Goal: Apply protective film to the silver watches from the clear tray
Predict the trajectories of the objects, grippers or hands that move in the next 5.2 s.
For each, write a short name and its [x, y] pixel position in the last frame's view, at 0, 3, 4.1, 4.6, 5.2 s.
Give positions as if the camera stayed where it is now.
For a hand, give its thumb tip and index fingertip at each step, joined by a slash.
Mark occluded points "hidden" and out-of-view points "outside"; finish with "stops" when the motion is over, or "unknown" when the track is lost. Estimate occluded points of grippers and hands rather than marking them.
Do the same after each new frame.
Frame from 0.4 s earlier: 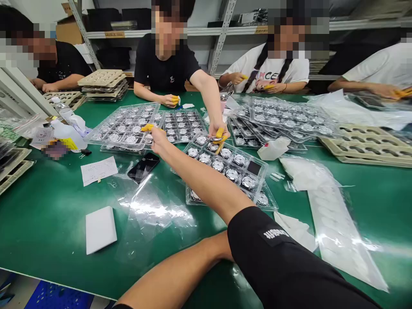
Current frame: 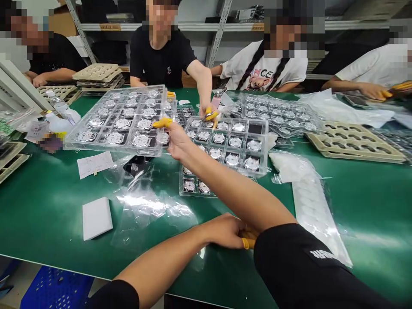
clear plastic tray of watches: [119, 118] outside hidden hidden hidden
clear plastic tray of silver watches: [227, 144] hidden [222, 167] stops
left hand: [254, 248]/[262, 238] outside [257, 231]/[261, 223] [265, 249]/[274, 232] [259, 236]/[256, 229]

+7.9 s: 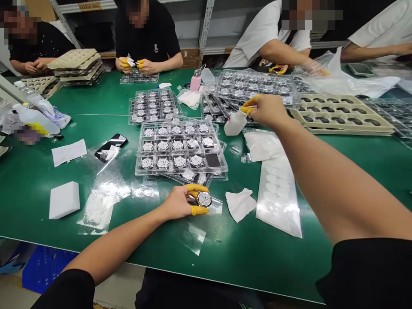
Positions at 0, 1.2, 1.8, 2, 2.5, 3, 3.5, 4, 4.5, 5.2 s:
silver watch case: [204, 199] [203, 201] [206, 203] [209, 212] [212, 217] [213, 218] [204, 201] stops
white wiping cloth: [239, 204] [247, 198] [237, 205] [232, 201] [243, 201] stops
left hand: [208, 213]/[208, 192] [208, 215]/[207, 194] [209, 216]/[208, 196] [209, 221]/[213, 206] [211, 223]/[215, 214] [212, 227]/[216, 211] [211, 215]/[205, 194] stops

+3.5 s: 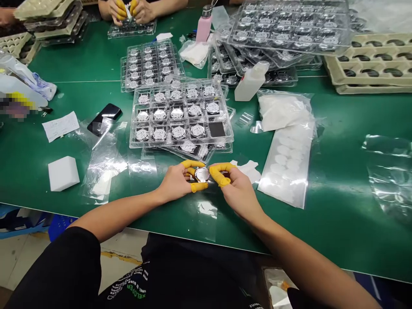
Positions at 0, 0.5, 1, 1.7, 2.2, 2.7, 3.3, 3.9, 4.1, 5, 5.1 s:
small clear sheet of protective film discs: [206, 211] [206, 211] [206, 211] [206, 211] [206, 211] [198, 198] [201, 196] [192, 198] [196, 202] [198, 202] [199, 201]
right hand: [213, 171]/[211, 169] [207, 173]/[207, 173] [207, 173]/[206, 174] [206, 172]/[208, 173] [221, 158]/[224, 163] [205, 175]/[208, 181] [197, 187]/[206, 180] [197, 180]/[202, 176] [192, 185]/[203, 175] [208, 179]/[206, 176] [208, 178]/[206, 176]

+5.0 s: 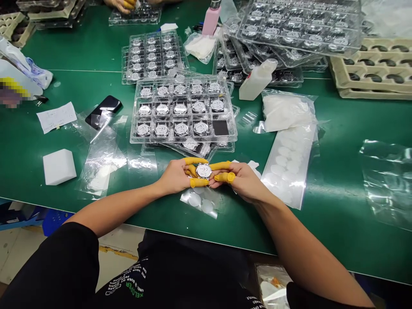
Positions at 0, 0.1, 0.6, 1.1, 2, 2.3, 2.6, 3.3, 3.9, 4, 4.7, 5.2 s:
silver watch case: [203, 171] [203, 172] [202, 175] [204, 174] [221, 127] stops
silver watch case: [201, 127] [201, 127] [201, 127] [201, 127] [199, 127] [197, 174] [209, 179] [203, 171] [203, 172] [200, 173] [207, 175] [204, 169]
white wiping cloth: [251, 170] [251, 170] [251, 170] [251, 170] [251, 170] [251, 170] [251, 170] [239, 177] [244, 169] [252, 170] [239, 176] [238, 179]
right hand: [210, 177]/[207, 174] [210, 177]/[207, 174] [203, 173]/[204, 175] [207, 171]/[209, 173] [197, 128]/[202, 125] [213, 144]/[222, 131] [206, 179]/[215, 167] [232, 169]/[221, 167] [213, 171]/[207, 172] [212, 172]/[206, 173] [222, 172]/[221, 167] [227, 173]/[225, 173]

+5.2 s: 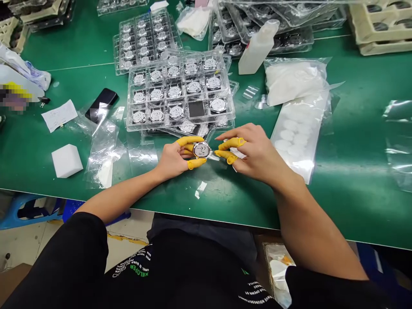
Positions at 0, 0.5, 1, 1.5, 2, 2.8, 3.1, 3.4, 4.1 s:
white wiping cloth: [237, 156] [249, 150] stops
right hand: [225, 151]/[223, 152] [205, 152]/[206, 151] [203, 153]/[205, 154] [202, 153]/[205, 154] [203, 153]/[206, 153] [217, 138]/[215, 147] [196, 159]/[202, 155] [205, 149]/[210, 160] [198, 151]/[203, 159]

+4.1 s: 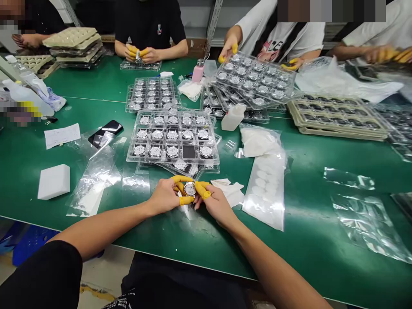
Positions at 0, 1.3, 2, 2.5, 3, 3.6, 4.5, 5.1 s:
silver watch case: [190, 188] [191, 153] stops
silver watch case: [172, 152] [172, 152] [191, 189] [192, 194] [192, 188] [191, 190] [191, 186] [195, 196]
white wiping cloth: [229, 192] [229, 192] [229, 192] [229, 192] [222, 194] [210, 193] [207, 188] [227, 183]
left hand: [193, 200]/[192, 182] [196, 199]/[202, 190] [199, 204]/[197, 182] [196, 206]/[196, 187] [196, 201]/[193, 180] [196, 204]/[194, 183] [197, 201]/[192, 180] [195, 206]/[196, 189]
right hand: [190, 188]/[194, 196] [184, 151]/[188, 146] [189, 185]/[198, 176] [195, 189]/[202, 184] [208, 185]/[206, 183] [196, 189]/[194, 188] [204, 179]/[202, 178] [218, 183]/[216, 174]

